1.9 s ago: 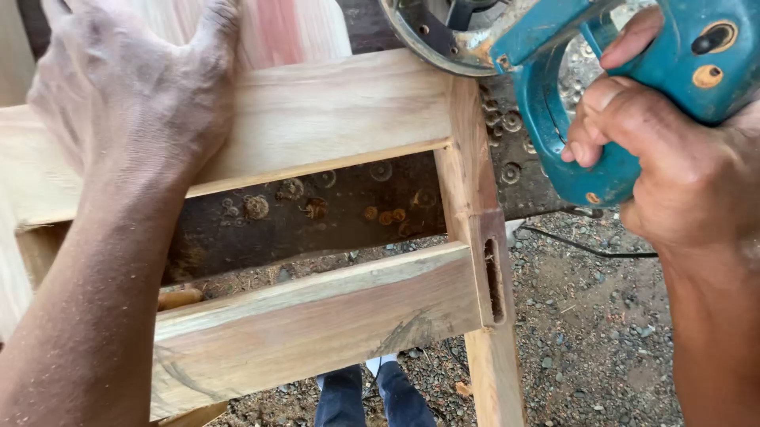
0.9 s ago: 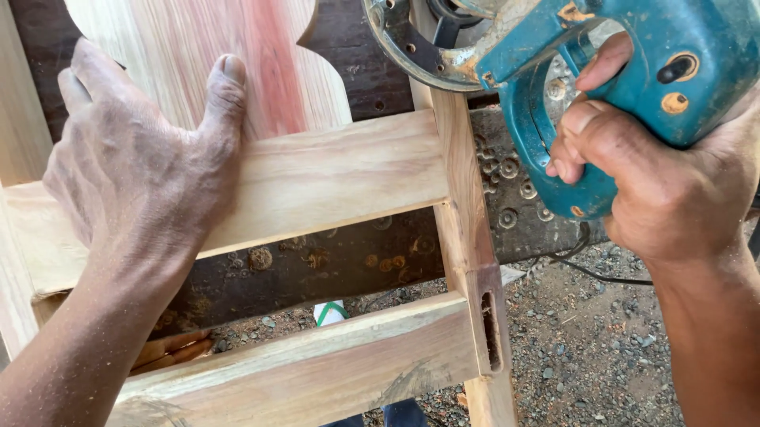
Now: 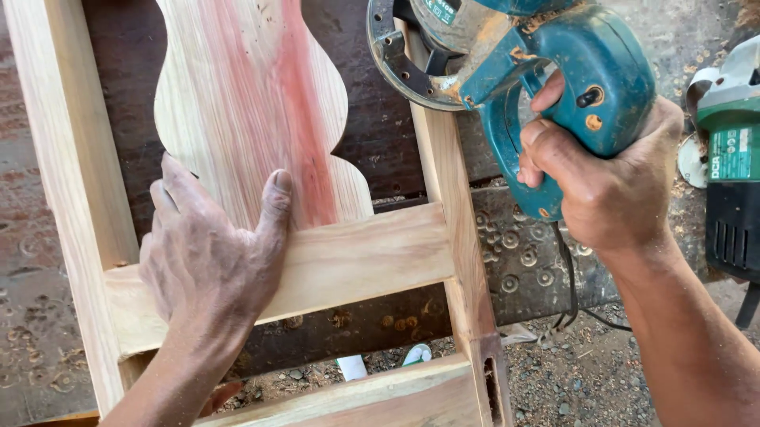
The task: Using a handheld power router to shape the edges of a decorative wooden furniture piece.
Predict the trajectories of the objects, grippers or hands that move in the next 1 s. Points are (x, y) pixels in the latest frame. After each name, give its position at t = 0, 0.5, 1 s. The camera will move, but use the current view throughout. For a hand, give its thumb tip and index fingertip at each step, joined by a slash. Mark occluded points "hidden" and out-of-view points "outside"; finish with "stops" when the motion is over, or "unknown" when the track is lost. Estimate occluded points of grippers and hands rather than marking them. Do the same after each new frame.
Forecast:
teal handheld power router: (522, 53) outside outside
left hand: (290, 186)/(162, 162) (279, 175)/(150, 153) (276, 174)/(139, 146)
right hand: (540, 124)/(536, 110) (518, 23)/(520, 14) outside

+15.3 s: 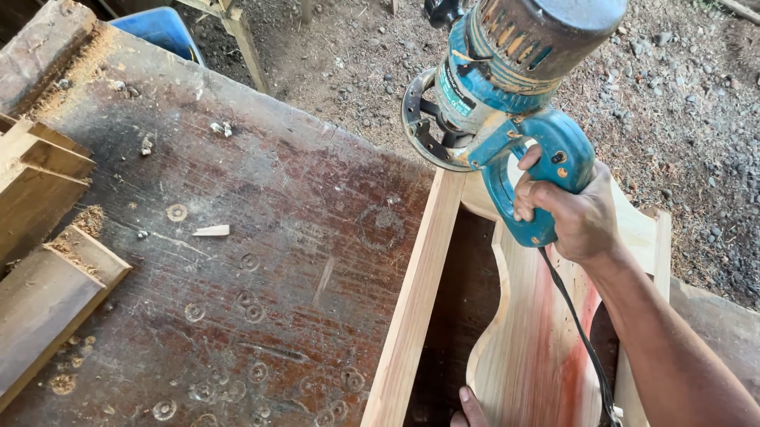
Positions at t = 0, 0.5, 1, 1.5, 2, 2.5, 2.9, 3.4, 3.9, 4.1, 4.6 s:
teal handheld power router: (505, 93) (486, 96) (447, 125) (431, 158) (418, 193) (397, 260) (405, 286) (411, 349) (488, 315) (580, 304) (508, 291)
right hand: (530, 187)/(526, 163) (511, 188)/(512, 162) (486, 205)/(481, 183) (470, 237)/(468, 211) (465, 283)/(456, 258) (451, 356)/(442, 329) (460, 390)/(448, 351) outside outside/(532, 417) outside/(619, 412) (542, 411)/(537, 373)

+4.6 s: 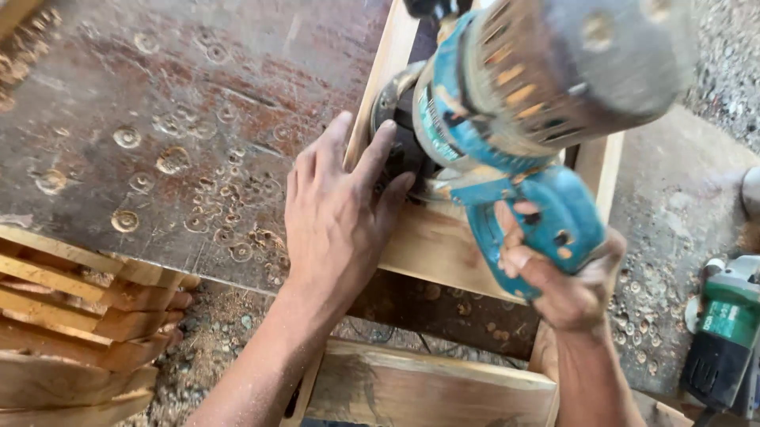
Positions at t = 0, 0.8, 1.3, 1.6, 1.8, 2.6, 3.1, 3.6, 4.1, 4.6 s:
teal handheld power router: (511, 125) (512, 127) (513, 133) (508, 138) (510, 140) (516, 157) (516, 158) (514, 155) (507, 160) (505, 163)
left hand: (404, 182)/(384, 121) (410, 156)/(400, 129) (410, 161)/(402, 131) (409, 162)/(401, 135) (411, 161)/(403, 135) (408, 153)/(408, 127) (409, 179)/(403, 159) (404, 192)/(399, 166) (401, 187)/(395, 167) (395, 186)/(390, 169)
right hand: (518, 254)/(522, 215) (542, 200)/(549, 176) (543, 208)/(548, 188) (541, 214)/(544, 188) (543, 216)/(546, 197) (532, 247)/(536, 223) (563, 235)/(556, 203) (572, 228)/(559, 196) (563, 235)/(550, 204) (558, 239)/(544, 205)

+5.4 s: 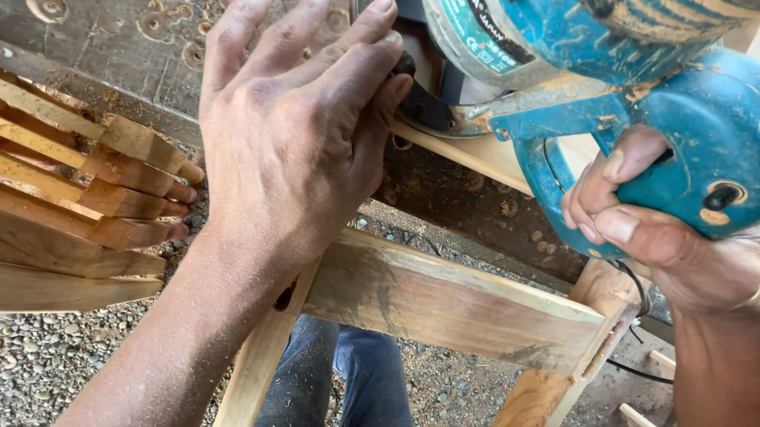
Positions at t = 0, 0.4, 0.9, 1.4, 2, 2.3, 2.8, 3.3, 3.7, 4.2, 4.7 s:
teal handheld power router: (594, 71) (587, 69) (611, 37) outside outside outside outside hidden hidden hidden hidden
left hand: (386, 84)/(382, 65) (373, 89)/(379, 61) (367, 72)/(379, 36) outside outside outside outside outside outside unknown
right hand: (619, 224)/(625, 164) (614, 215)/(617, 159) (623, 219)/(637, 148) (575, 165)/(581, 133) (642, 127)/(654, 92) (675, 97)/(688, 59) outside outside outside outside unknown

